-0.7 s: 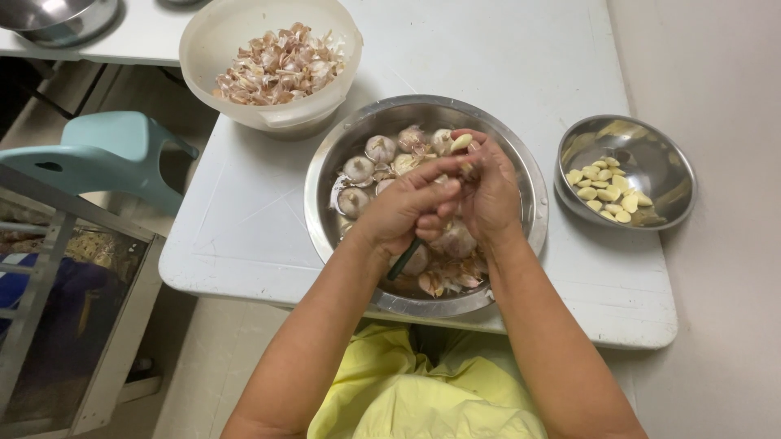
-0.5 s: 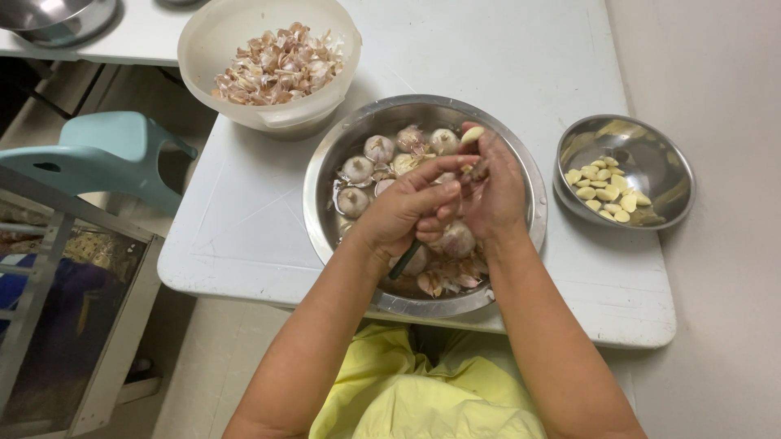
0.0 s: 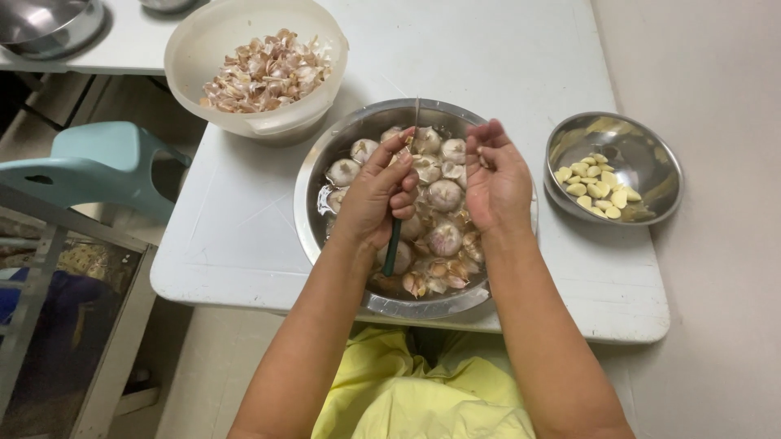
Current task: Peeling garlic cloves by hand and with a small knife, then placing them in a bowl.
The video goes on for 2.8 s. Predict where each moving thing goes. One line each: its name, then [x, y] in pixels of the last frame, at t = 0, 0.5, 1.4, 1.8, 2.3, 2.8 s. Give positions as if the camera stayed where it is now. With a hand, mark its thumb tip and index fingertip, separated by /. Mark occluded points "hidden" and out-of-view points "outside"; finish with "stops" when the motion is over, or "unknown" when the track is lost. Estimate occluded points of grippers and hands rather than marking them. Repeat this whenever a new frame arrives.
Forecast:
small knife with dark green handle: [400, 207] [404, 205] [417, 195] stops
scrap of garlic skin: [406, 141] [416, 145] [440, 151] [441, 153] [442, 143] [447, 145]
left hand: [410, 156]/[412, 131] [416, 159]/[417, 133] [432, 171]/[442, 135] [428, 176]/[441, 142] [429, 166]/[440, 134] [435, 173]/[444, 139]
right hand: [485, 148]/[492, 124] [465, 158]/[465, 125] [453, 144]/[452, 130] [451, 145]/[452, 132] [451, 144]/[450, 133] [454, 146]/[457, 128]

